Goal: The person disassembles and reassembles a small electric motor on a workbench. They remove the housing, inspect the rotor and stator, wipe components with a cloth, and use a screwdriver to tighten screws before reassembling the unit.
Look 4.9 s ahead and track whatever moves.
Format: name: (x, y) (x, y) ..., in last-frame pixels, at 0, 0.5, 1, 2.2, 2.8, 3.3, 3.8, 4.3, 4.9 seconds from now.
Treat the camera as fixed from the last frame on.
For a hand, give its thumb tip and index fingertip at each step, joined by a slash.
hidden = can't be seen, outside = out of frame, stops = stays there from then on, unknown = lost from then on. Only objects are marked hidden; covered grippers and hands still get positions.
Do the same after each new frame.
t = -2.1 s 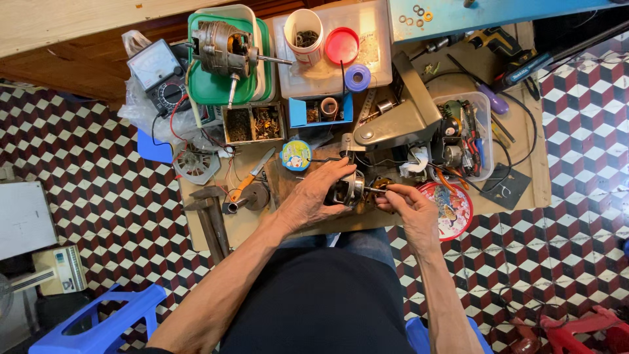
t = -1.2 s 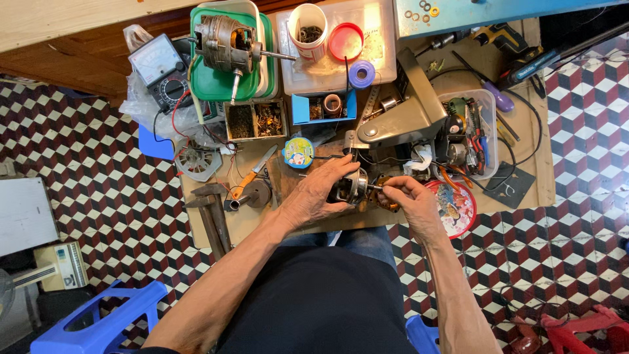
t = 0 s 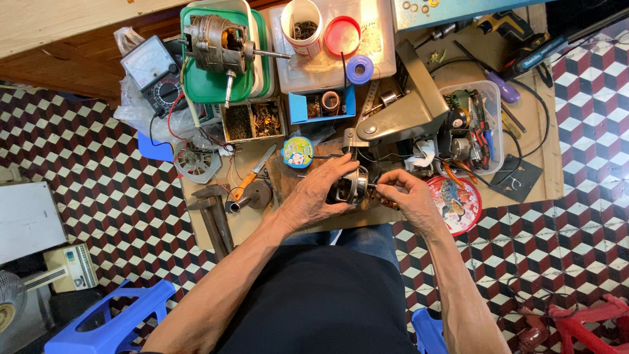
small open metal motor with shaft: (351, 185) (352, 182) (362, 177) (349, 181) (350, 197) (346, 191) stops
left hand: (351, 213)/(358, 164) (350, 209)/(358, 159) (362, 202)/(372, 152) (346, 204)/(354, 161) (353, 222)/(349, 170) (398, 77)/(392, 49) (399, 65)/(391, 43) (399, 25)/outside outside
right hand: (381, 187)/(379, 183) (383, 185)/(381, 176) (393, 180)/(393, 173) (387, 174)/(382, 167) (449, 90)/(441, 93) (414, 22)/(418, 10) (410, 10)/(416, 4) outside/(440, 3) outside

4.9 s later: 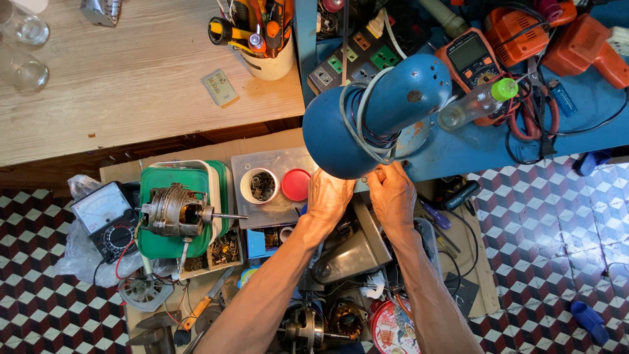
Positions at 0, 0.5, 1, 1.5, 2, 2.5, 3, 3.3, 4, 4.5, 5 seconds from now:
small dark washer: hidden hidden hidden hidden hidden hidden hidden hidden (361, 183) (359, 195) (385, 272)
left hand: (355, 169)/(352, 165) (363, 166)/(361, 159) (345, 189)/(341, 181) (341, 198)/(340, 190) (344, 195)/(341, 184) (351, 198)/(353, 193) (354, 187)/(350, 174) (352, 156)/(348, 142) (356, 185)/(355, 179) (358, 203)/(354, 175) (338, 311)/(338, 275)
right hand: (370, 170)/(374, 168) (381, 167)/(384, 165) (390, 203)/(387, 200) (365, 183)/(366, 177) (374, 181)/(377, 178) (389, 183)/(385, 179) (381, 191)/(376, 189) (385, 174)/(386, 175) (378, 192)/(374, 186) (367, 195)/(362, 188) (393, 279)/(391, 268)

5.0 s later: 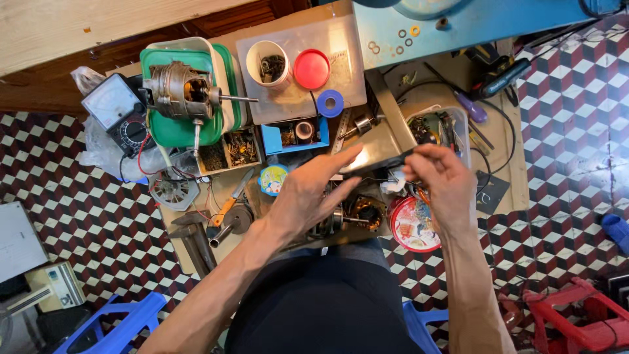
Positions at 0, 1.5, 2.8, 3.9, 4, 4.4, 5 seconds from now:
small open metal motor with shaft: (329, 220) (325, 222) (320, 212) (324, 214) (322, 212) stops
left hand: (355, 185)/(356, 145) (326, 249)/(329, 210) (285, 215)/(288, 211) (319, 246)/(317, 197) (318, 241)/(317, 195) (318, 244)/(317, 192) (321, 240)/(317, 190)
right hand: (417, 159)/(415, 151) (370, 221)/(366, 212) (364, 222)/(361, 215) (355, 218)/(349, 211) (354, 216)/(349, 212) (350, 217)/(345, 215) (347, 216)/(342, 213)

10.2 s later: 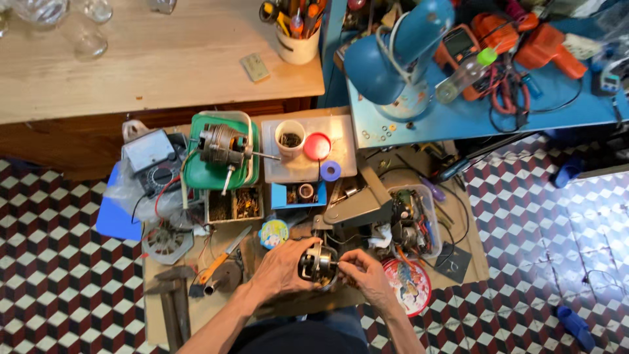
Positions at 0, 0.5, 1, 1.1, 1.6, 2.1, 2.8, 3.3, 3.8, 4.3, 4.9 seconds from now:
right hand: (342, 263)/(340, 263) (351, 265)/(349, 267) (353, 264)/(351, 265) (353, 265)/(351, 265) (373, 255)/(370, 252) (373, 141)/(374, 136) (381, 208)/(377, 207) (345, 271)/(343, 263) (341, 264)/(340, 262) (357, 262)/(352, 256) (355, 264)/(354, 258)

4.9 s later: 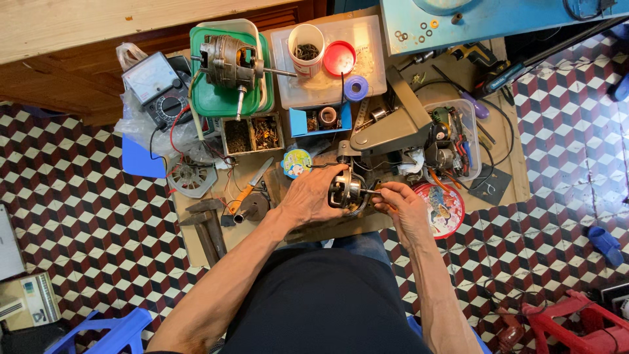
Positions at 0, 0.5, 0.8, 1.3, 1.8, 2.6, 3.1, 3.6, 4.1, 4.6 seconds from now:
crumpled white cloth: (413, 162) (413, 162) (413, 162) (413, 162) (413, 162) (413, 162) (413, 162) (413, 162) (413, 161) (429, 168)
right hand: (385, 190)/(384, 185) (386, 189)/(383, 185) (391, 188)/(384, 184) (391, 191)/(385, 185) (389, 193)/(384, 187) (391, 194)/(383, 189) (390, 193)/(381, 189) (384, 194)/(374, 191) (423, 163)/(415, 167) (448, 171)/(444, 171)

